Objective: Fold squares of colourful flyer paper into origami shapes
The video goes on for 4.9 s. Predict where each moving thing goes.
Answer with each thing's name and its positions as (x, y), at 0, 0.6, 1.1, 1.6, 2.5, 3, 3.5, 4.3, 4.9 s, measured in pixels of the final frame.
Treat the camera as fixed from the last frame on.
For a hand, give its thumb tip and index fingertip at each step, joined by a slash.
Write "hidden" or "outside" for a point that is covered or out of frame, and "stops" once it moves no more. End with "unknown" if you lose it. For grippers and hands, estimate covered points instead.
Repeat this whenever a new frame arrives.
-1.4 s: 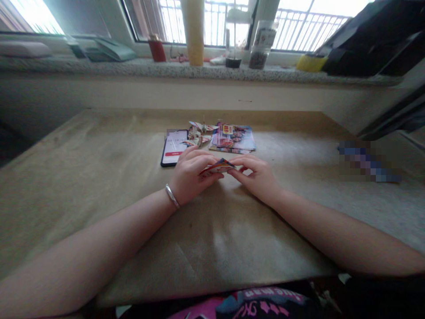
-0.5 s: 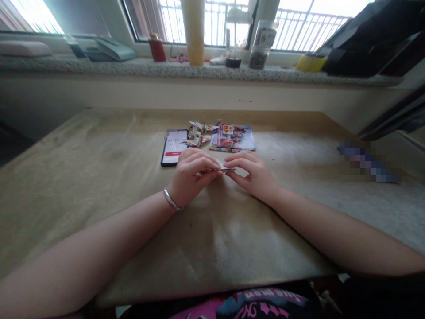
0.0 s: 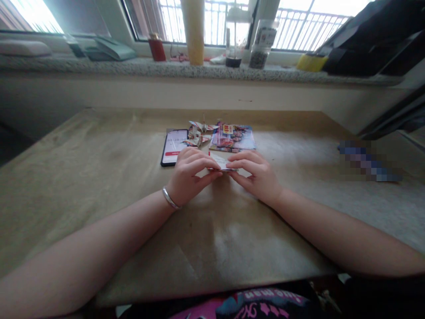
right hand: (230, 173)/(227, 169) (230, 174)/(230, 173) (232, 173)/(234, 174) (235, 171)/(236, 172) (236, 168)/(237, 170) (236, 170)/(238, 171) (236, 168)/(237, 168) (231, 172)/(230, 176) (230, 176)/(228, 178)

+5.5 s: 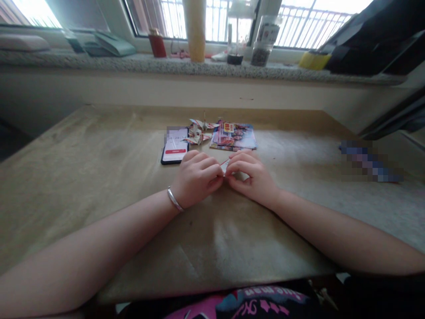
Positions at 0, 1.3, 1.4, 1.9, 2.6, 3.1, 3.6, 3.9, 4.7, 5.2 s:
left hand: (223, 174)/(219, 177) (216, 170)/(215, 165) (212, 166)/(213, 166) (213, 169)/(217, 172) (214, 180)/(223, 180) (215, 181)/(218, 173) (215, 175)/(216, 173) (218, 186)/(224, 184) (219, 187)/(226, 186) (219, 187)/(221, 186)
right hand: (229, 176)/(228, 178) (237, 171)/(236, 173) (237, 171)/(236, 173) (232, 171)/(230, 173) (238, 165)/(238, 163) (239, 180)/(238, 183) (243, 182)/(239, 184) (237, 180)/(233, 179) (237, 167)/(237, 168) (244, 159)/(241, 159)

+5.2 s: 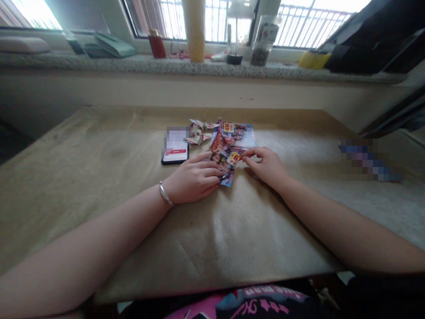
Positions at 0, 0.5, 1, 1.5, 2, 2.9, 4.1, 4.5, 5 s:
partly folded colourful flyer paper: (226, 160) (225, 161) (226, 162) (224, 160) (225, 162) (225, 170) (219, 161) stops
left hand: (219, 185)/(220, 184) (221, 187)/(229, 180) (221, 186)/(229, 180) (222, 188)/(229, 181) (222, 187)/(227, 178) (224, 187)/(226, 147) (223, 176)/(223, 147) (221, 175)/(224, 149) (219, 177)/(220, 162)
right hand: (244, 158)/(241, 157) (242, 159)/(241, 158) (238, 161)/(242, 157) (237, 160)/(242, 145) (236, 164)/(238, 149) (235, 167)/(234, 155) (235, 169)/(230, 150) (233, 171)/(233, 153) (236, 161)/(237, 148)

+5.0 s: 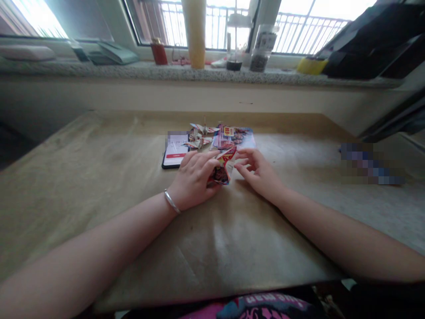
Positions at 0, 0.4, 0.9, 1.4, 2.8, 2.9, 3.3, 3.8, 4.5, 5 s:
partly folded colourful flyer paper: (222, 167) (230, 172) (227, 170) (227, 171) (221, 166) (221, 167) (225, 171) (227, 170) (227, 166) (228, 166)
left hand: (219, 183)/(220, 168) (224, 192)/(225, 179) (223, 195)/(230, 184) (224, 194)/(232, 185) (221, 179)/(223, 153) (222, 179)/(224, 154) (224, 180)/(225, 165) (227, 180)/(226, 168) (224, 175)/(222, 171) (224, 173)/(221, 172)
right hand: (236, 167)/(237, 155) (237, 166)/(237, 168) (236, 168)/(237, 171) (236, 166)/(237, 171) (235, 170)/(237, 161) (232, 174)/(233, 161) (232, 175)/(230, 166) (234, 173)/(233, 172) stops

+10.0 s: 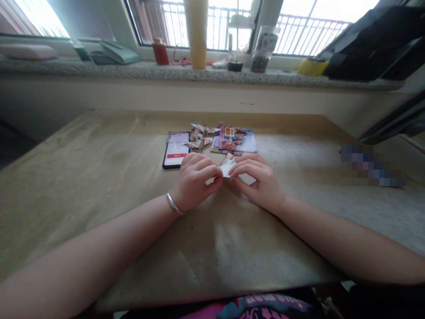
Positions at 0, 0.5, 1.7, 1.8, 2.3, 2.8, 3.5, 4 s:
left hand: (222, 175)/(219, 179) (225, 176)/(223, 178) (226, 177)/(221, 183) (226, 177)/(221, 182) (225, 177)/(219, 181) (223, 174)/(217, 179) (213, 170)/(216, 166) (214, 171)/(220, 156)

